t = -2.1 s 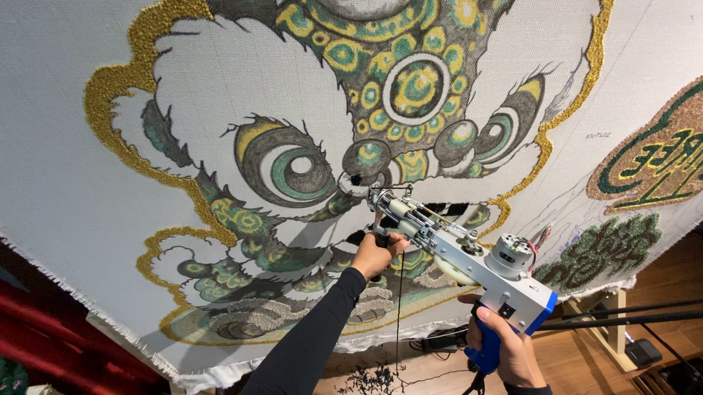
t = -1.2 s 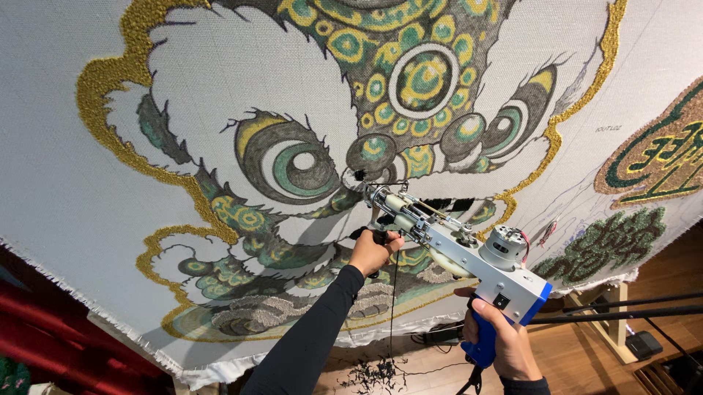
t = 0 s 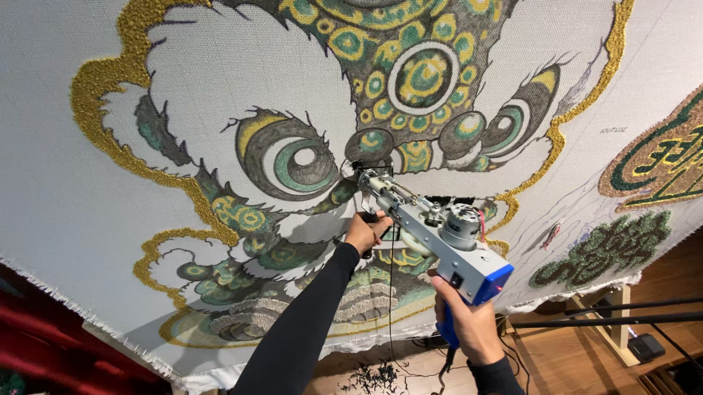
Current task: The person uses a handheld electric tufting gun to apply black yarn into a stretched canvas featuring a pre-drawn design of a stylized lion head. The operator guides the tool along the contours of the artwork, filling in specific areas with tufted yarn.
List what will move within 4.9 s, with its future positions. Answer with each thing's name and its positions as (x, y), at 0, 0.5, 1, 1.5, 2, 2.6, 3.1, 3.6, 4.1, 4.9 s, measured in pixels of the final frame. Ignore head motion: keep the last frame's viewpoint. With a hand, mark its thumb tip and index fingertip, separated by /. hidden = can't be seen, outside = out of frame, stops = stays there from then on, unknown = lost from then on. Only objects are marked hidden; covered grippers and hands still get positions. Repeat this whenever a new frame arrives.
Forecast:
white and blue tufting gun: (439, 244) (434, 243) (435, 245) (437, 245) (434, 242) (435, 242) (438, 242) (442, 246) (453, 249) (509, 245)
black yarn strand: (391, 291) (387, 289) (389, 290) (409, 287) (400, 287) (398, 286) (398, 286) (398, 286) (400, 286) (430, 300)
left hand: (394, 217)/(387, 213) (388, 211)/(374, 213) (386, 210)/(377, 216) (388, 213)/(377, 219) (387, 208)/(380, 215) (389, 209)/(382, 216) (392, 210)/(385, 214) (396, 213)/(386, 217) (395, 209)/(398, 216) (420, 229)/(423, 228)
right hand: (437, 282)/(440, 292) (424, 279)/(426, 287) (423, 277)/(425, 287) (425, 280)/(420, 278) (424, 278)/(424, 284) (424, 278)/(425, 285) (427, 279)/(427, 285) (433, 283)/(436, 291) (449, 288)/(450, 297) (606, 301)/(531, 262)

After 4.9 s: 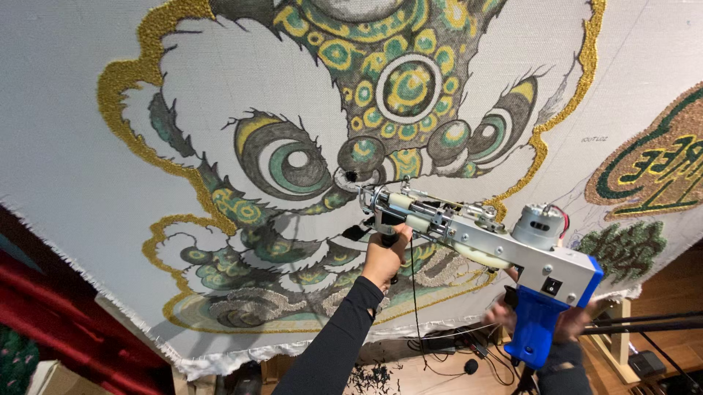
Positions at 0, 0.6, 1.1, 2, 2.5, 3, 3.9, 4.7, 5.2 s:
white and blue tufting gun: (494, 247) (384, 193) (334, 212) (408, 231) (455, 244) (479, 260) (472, 250) stops
black yarn strand: (415, 296) (486, 296) (359, 287) (354, 309) (385, 311) (382, 318) (374, 312) (385, 308) (383, 305)
left hand: (410, 230)/(413, 229) (315, 194)/(308, 196) (286, 219)/(281, 224) (341, 236)/(341, 233) (375, 240)/(376, 238) (396, 248)/(397, 257) (398, 240)/(396, 242) stops
right hand: (575, 299)/(509, 261) (530, 338)/(555, 342) outside/(701, 305) (527, 267)/(500, 231) (498, 284)/(476, 286) (514, 295)/(485, 300) (507, 284)/(478, 293) stops

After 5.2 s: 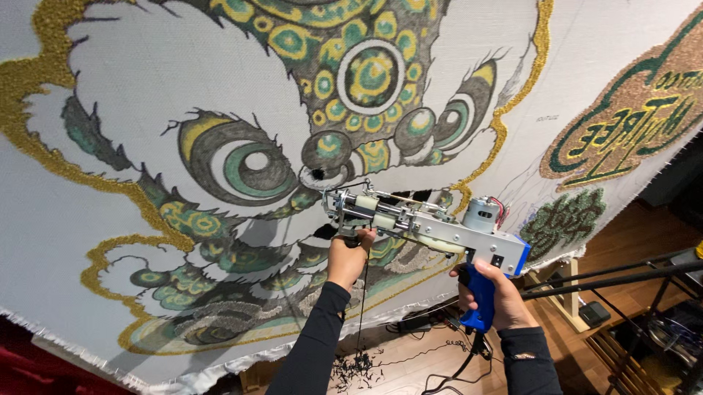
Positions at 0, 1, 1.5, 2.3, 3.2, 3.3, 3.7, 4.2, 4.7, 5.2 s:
white and blue tufting gun: (445, 234) (445, 236) (442, 232) (447, 239) (441, 234) (441, 233) (431, 230) (402, 236) stops
black yarn strand: (362, 302) (358, 292) (357, 294) (359, 291) (354, 291) (354, 291) (356, 284) (339, 285) (340, 284) (346, 279)
left hand: (374, 232)/(372, 235) (383, 232)/(372, 243) (382, 231)/(370, 241) (382, 237)/(377, 239) (379, 231)/(374, 232) (378, 231)/(374, 232) (371, 224)/(366, 226) (349, 210)/(350, 212) stops
right hand: (479, 262)/(452, 274) (470, 268)/(448, 277) (467, 265)/(445, 274) (471, 271)/(448, 280) (464, 265)/(440, 274) (463, 265)/(441, 273) (450, 263)/(435, 269) (395, 271)/(401, 271) (389, 274)/(391, 280) (391, 272)/(392, 280)

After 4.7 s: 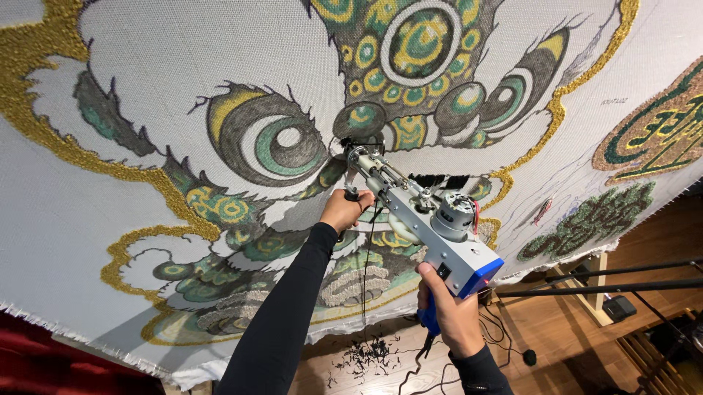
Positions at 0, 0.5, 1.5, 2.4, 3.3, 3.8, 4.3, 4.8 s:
white and blue tufting gun: (428, 228) (430, 225) (452, 226) (491, 241) (473, 238) (469, 235) (459, 226) (426, 222)
black yarn strand: (366, 274) (373, 269) (391, 270) (396, 286) (386, 288) (389, 282) (384, 280) (376, 272)
left hand: (371, 194)/(372, 198) (373, 192)/(372, 196) (388, 201)/(383, 197) (406, 211)/(404, 214) (402, 224)/(398, 230) (402, 221)/(397, 223) (398, 213)/(392, 215) (376, 195)/(372, 197)
right hand: (423, 267)/(425, 274) (425, 265)/(425, 274) (455, 267)/(450, 274) (516, 289)/(476, 278) (494, 281)/(463, 278) (491, 277)/(460, 274) (477, 267)/(452, 266) (425, 261)/(428, 271)

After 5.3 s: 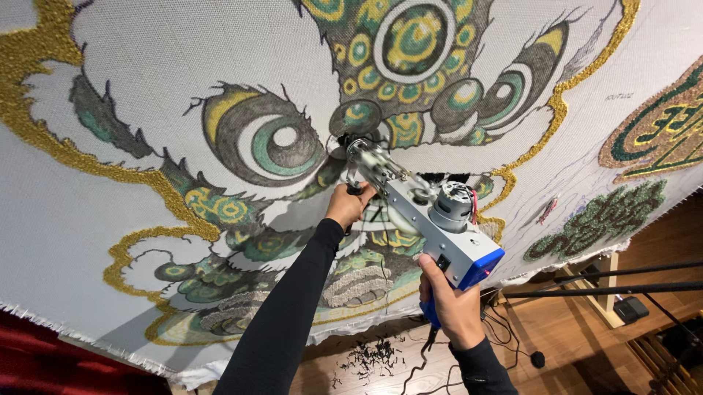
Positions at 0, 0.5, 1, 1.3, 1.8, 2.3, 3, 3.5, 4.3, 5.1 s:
white and blue tufting gun: (428, 222) (431, 220) (449, 219) (476, 231) (480, 239) (471, 237) (466, 233) (446, 227) (406, 228) (409, 221)
black yarn strand: (384, 269) (398, 268) (389, 270) (397, 281) (401, 289) (391, 288) (394, 285) (388, 278) (383, 275) (384, 272)
left hand: (375, 189)/(373, 188) (375, 187)/(373, 188) (388, 200)/(386, 192) (402, 209)/(404, 205) (409, 218)/(407, 214) (406, 221)/(401, 224) (404, 219)/(399, 219) (390, 207)/(388, 206) (356, 189)/(335, 203) (355, 183)/(329, 183)
right hand: (424, 260)/(425, 265) (425, 257)/(427, 268) (456, 262)/(454, 267) (497, 277)/(468, 268) (499, 287)/(471, 279) (490, 282)/(463, 277) (485, 277)/(461, 273) (450, 269)/(446, 268) (398, 277)/(404, 272) (401, 270)/(404, 271)

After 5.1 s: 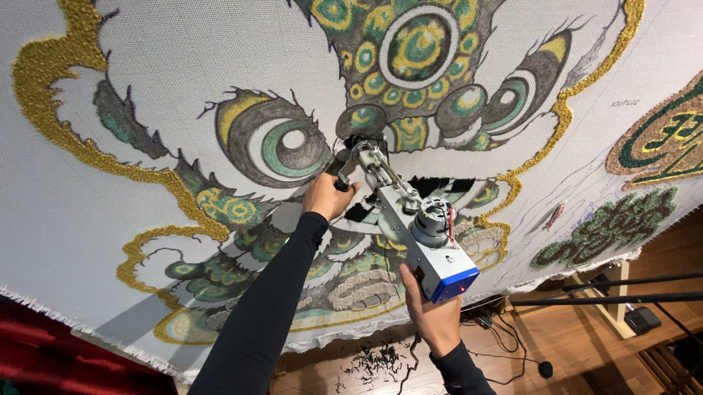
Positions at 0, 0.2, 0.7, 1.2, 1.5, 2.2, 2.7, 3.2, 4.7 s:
white and blue tufting gun: (413, 225) (415, 224) (423, 229) (478, 245) (498, 249) (474, 248) (468, 243) (441, 232) (439, 228)
black yarn strand: (388, 274) (399, 273) (401, 276) (400, 287) (415, 289) (400, 296) (400, 291) (392, 283) (401, 268)
left hand: (360, 186)/(336, 186) (361, 186)/(338, 189) (368, 191)/(355, 201) (407, 215)/(409, 213) (415, 215)/(415, 212) (410, 224)/(408, 226) (407, 222)/(405, 223) (386, 202)/(384, 206) (382, 189)/(377, 200)
right hand: (404, 272)/(407, 274) (404, 271)/(409, 269) (415, 275)/(418, 280) (493, 292)/(473, 280) (511, 301)/(482, 285) (488, 294)/(468, 284) (482, 286)/(462, 277) (441, 271)/(443, 275) (434, 265)/(433, 273)

